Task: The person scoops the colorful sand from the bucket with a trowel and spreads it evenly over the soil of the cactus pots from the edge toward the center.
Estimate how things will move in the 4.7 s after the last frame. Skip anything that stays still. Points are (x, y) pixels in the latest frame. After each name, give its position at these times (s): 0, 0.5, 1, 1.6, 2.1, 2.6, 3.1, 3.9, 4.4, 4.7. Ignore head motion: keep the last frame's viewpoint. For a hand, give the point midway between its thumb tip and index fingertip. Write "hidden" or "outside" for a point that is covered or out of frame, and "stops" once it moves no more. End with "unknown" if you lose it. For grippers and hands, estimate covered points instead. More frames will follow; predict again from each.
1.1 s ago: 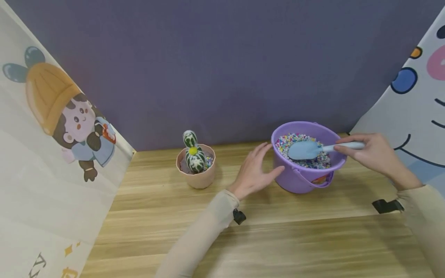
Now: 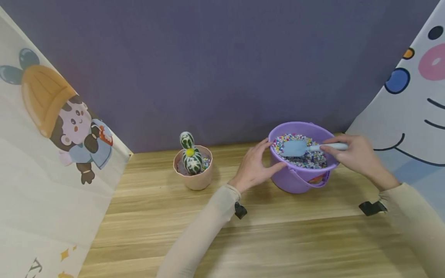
light blue trowel: (307, 148) (309, 147) (314, 146) (317, 143) (314, 141) (306, 142) (298, 145) (285, 150) (275, 154) (270, 157)
right hand: (329, 147) (332, 145) (339, 146) (341, 143) (339, 141) (332, 142) (322, 143) (310, 146) (297, 151) (292, 154)

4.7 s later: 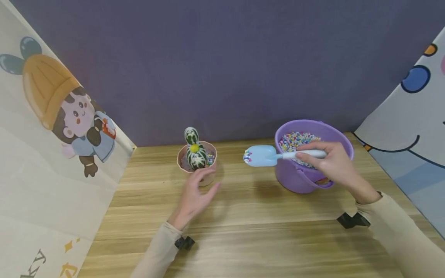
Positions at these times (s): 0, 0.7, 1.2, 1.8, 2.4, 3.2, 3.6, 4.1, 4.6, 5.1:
light blue trowel: (277, 156) (259, 158) (246, 161) (234, 162) (230, 159) (230, 157) (231, 157) (232, 155) (235, 154) (236, 152)
left hand: (218, 178) (185, 176) (178, 167) (180, 165) (184, 164) (188, 166) (192, 163) stops
right hand: (300, 154) (280, 155) (264, 158) (250, 159) (243, 155) (241, 152) (242, 153) (243, 151) (246, 149) (247, 148)

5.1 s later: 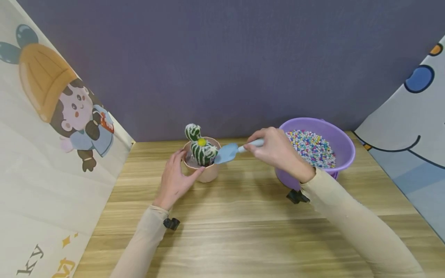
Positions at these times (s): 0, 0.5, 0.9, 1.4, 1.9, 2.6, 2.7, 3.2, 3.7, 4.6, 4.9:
light blue trowel: (238, 150) (245, 148) (256, 144) (280, 142) (305, 138) (319, 142) (320, 145) (333, 147) (321, 146) (315, 147) (315, 148)
left hand: (195, 160) (195, 160) (193, 157) (214, 155) (245, 154) (282, 154) (286, 153) (291, 152) stops
right hand: (248, 146) (259, 142) (273, 140) (303, 139) (331, 137) (342, 141) (343, 143) (359, 143) (346, 143) (338, 144) (337, 144)

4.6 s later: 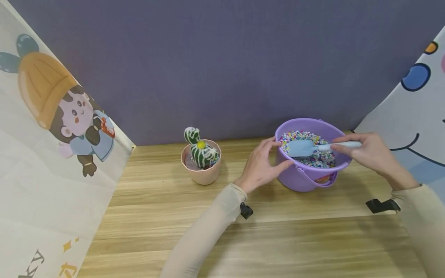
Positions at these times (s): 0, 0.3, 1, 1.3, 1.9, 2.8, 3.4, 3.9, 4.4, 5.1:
light blue trowel: (314, 148) (314, 148) (320, 145) (324, 145) (327, 142) (313, 141) (296, 146) (279, 152) (262, 156) (246, 152)
left hand: (290, 153) (290, 153) (289, 153) (290, 153) (289, 153) (273, 155) (252, 157) (224, 157) (196, 157) (187, 157)
right hand: (336, 144) (336, 144) (345, 144) (350, 145) (354, 143) (339, 141) (322, 145) (305, 149) (283, 153) (264, 149)

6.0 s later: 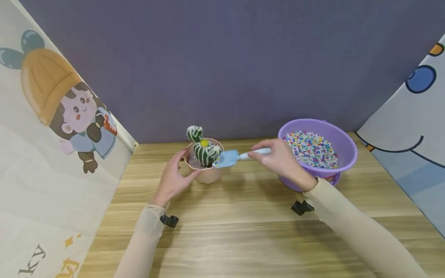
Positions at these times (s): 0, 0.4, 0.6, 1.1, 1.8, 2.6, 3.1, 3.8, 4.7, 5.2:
light blue trowel: (238, 157) (238, 156) (239, 156) (241, 153) (240, 151) (240, 153) (251, 149) (295, 139) (328, 141) (355, 144)
right hand: (252, 153) (252, 151) (251, 151) (252, 150) (251, 146) (251, 147) (267, 144) (319, 135) (355, 140) (386, 142)

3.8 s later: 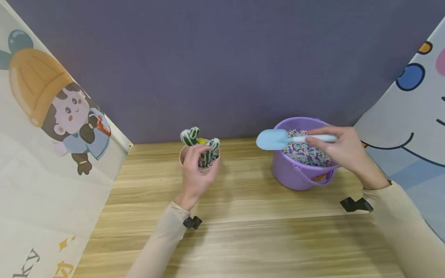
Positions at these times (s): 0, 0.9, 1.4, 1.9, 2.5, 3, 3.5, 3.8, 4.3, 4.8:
light blue trowel: (289, 140) (322, 142) (349, 145) (310, 145) (317, 143) (320, 140) (322, 138) (319, 138) (311, 140) (300, 143)
left hand: (216, 154) (261, 161) (279, 157) (284, 150) (283, 150) (284, 149) (282, 149) (282, 149) (276, 151) (267, 151)
right hand: (312, 136) (348, 141) (379, 143) (331, 142) (338, 141) (345, 141) (348, 140) (343, 139) (336, 141) (324, 143)

